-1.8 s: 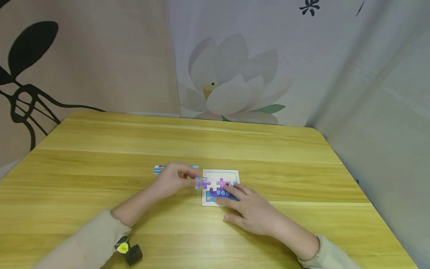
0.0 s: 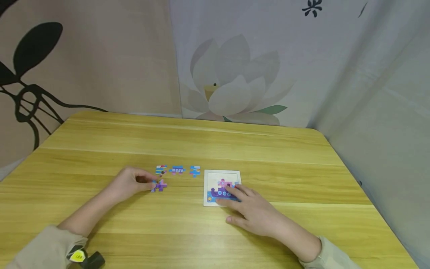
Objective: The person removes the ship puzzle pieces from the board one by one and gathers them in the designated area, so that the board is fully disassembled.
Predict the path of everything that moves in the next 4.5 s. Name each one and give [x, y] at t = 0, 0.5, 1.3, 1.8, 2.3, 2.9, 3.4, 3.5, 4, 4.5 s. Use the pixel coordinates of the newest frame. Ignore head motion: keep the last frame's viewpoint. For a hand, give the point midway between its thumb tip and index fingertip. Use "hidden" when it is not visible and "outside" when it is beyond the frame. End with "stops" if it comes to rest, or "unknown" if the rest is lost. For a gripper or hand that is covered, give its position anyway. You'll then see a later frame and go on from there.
left hand: [154, 183] [153, 184] [152, 183] [164, 181] [184, 180] [204, 179] [216, 181] [217, 181] [220, 183] [220, 185]

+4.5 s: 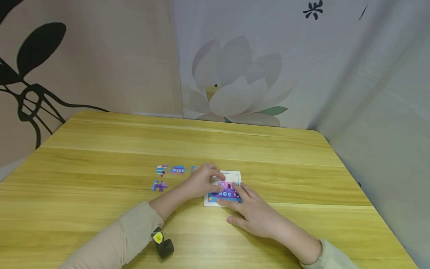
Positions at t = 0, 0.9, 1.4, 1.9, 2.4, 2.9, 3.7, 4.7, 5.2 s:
pink and purple puzzle piece: [224, 187] [225, 185] [224, 185] [214, 183] [203, 184] [189, 185] [178, 186] stops
left hand: [221, 185] [220, 182] [220, 179] [211, 176] [199, 178] [185, 178] [175, 179] stops

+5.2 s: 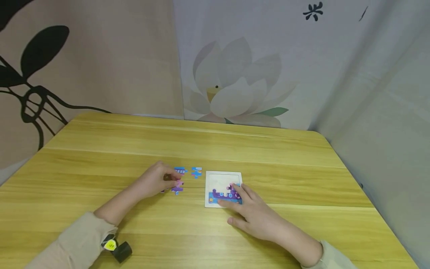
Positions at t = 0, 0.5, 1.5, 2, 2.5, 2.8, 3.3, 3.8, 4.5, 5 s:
left hand: [175, 182] [176, 182] [186, 178] [205, 180] [222, 183] [227, 185] [229, 187] [229, 189] [230, 187] [232, 186]
right hand: [219, 210] [219, 210] [222, 221] unknown

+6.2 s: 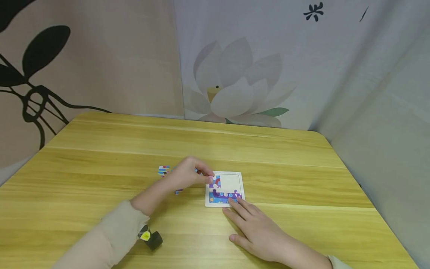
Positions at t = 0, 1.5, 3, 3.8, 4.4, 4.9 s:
pink, red and blue puzzle piece: [214, 182] [196, 187] stops
left hand: [210, 180] [192, 187] [210, 192] [212, 196] [212, 195] [212, 192]

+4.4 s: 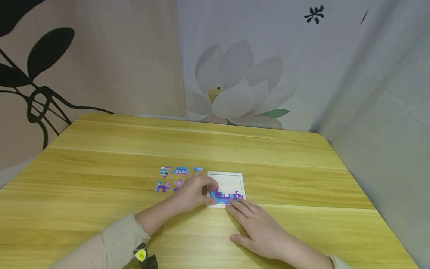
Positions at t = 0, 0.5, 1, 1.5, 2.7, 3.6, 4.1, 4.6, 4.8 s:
blue puzzle piece with ship's bow: [216, 197] [217, 195] [212, 193] [200, 194] [168, 201] [158, 202] stops
left hand: [213, 196] [213, 192] [208, 188] [196, 191] [164, 195] [155, 199] stops

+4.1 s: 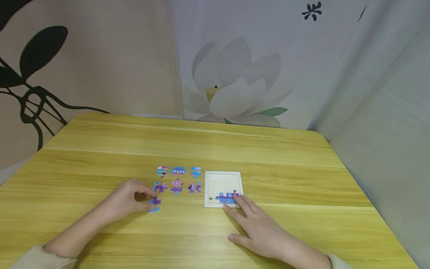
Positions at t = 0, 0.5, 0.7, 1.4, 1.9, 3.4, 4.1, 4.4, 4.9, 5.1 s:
left hand: [153, 202] [153, 203] [153, 201] [168, 196] [187, 198] [217, 199] [218, 198] [217, 198] [216, 193] [214, 193]

